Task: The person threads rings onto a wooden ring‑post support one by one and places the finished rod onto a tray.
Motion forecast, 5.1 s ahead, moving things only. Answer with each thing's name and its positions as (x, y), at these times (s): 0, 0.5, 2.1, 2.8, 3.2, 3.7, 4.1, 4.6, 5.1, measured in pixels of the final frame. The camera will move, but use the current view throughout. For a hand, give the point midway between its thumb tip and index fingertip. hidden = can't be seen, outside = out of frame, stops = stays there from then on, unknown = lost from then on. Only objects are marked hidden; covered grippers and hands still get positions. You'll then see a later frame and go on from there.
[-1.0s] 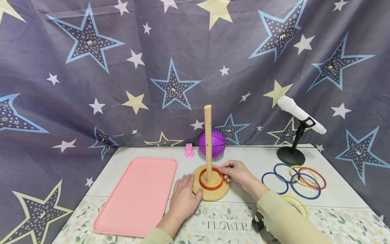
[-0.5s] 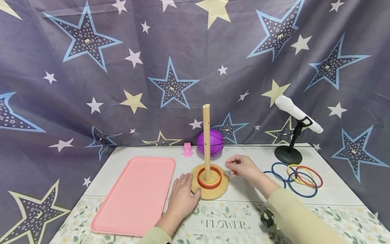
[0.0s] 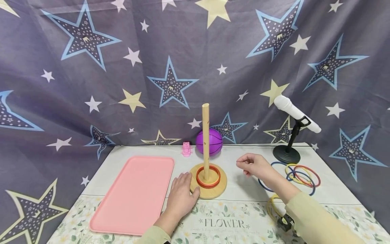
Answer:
yellow plastic ring: (282, 211) (282, 211) (282, 211) (283, 211) (284, 211) (281, 206) (276, 190) (263, 169) (251, 152)
right hand: (232, 164) (244, 172) (279, 198) (281, 200) (282, 200) (281, 193) (277, 179) (265, 159) (256, 142)

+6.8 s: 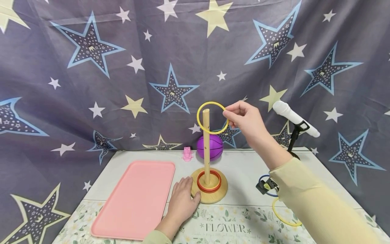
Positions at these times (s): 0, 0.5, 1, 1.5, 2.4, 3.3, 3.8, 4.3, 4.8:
yellow plastic ring: (213, 118) (207, 128) (206, 142) (205, 154) (207, 169) (209, 178) stops
right hand: (220, 113) (214, 122) (212, 135) (210, 147) (211, 163) (214, 171) (213, 173) (214, 171) (228, 166)

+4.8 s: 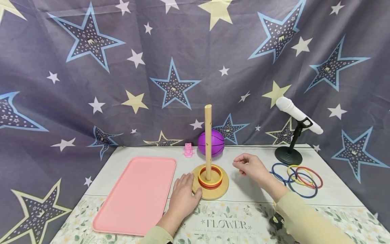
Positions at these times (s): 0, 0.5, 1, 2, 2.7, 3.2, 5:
yellow plastic ring: (290, 208) (290, 208) (290, 208) (290, 208) (290, 208) (290, 208) (281, 186)
right hand: (229, 163) (249, 164) (259, 167) (284, 189) (290, 199) (291, 201) (283, 177)

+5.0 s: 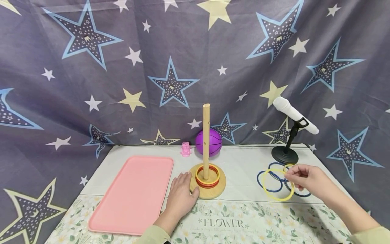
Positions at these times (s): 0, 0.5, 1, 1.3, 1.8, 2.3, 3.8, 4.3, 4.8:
yellow plastic ring: (278, 185) (263, 162) (244, 142) (234, 131) (219, 118) (210, 119) (210, 152) (209, 162) (208, 168)
right hand: (280, 176) (267, 153) (249, 133) (240, 124) (227, 113) (218, 114) (216, 146) (216, 155) (213, 162)

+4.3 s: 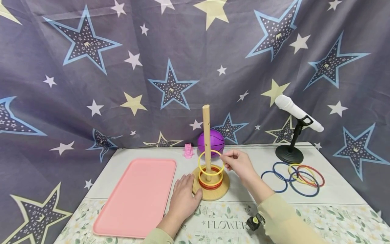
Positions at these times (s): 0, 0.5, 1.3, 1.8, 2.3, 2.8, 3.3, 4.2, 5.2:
yellow plastic ring: (211, 163) (210, 169) (211, 174) stops
right hand: (217, 156) (215, 163) (216, 168) (216, 169) (218, 166) (228, 160) (245, 159) (268, 159) (278, 168)

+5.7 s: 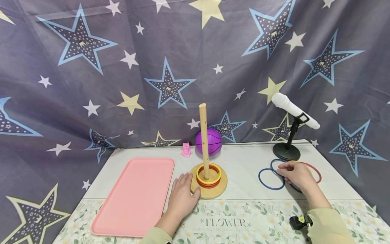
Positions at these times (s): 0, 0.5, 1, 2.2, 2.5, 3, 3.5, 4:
blue plastic ring: (283, 169) (283, 167) (283, 167) (267, 152) (259, 148) (249, 138) (239, 125) (228, 115)
right hand: (274, 169) (272, 173) (272, 172) (268, 148) (265, 144) (256, 135) (248, 122) (238, 112)

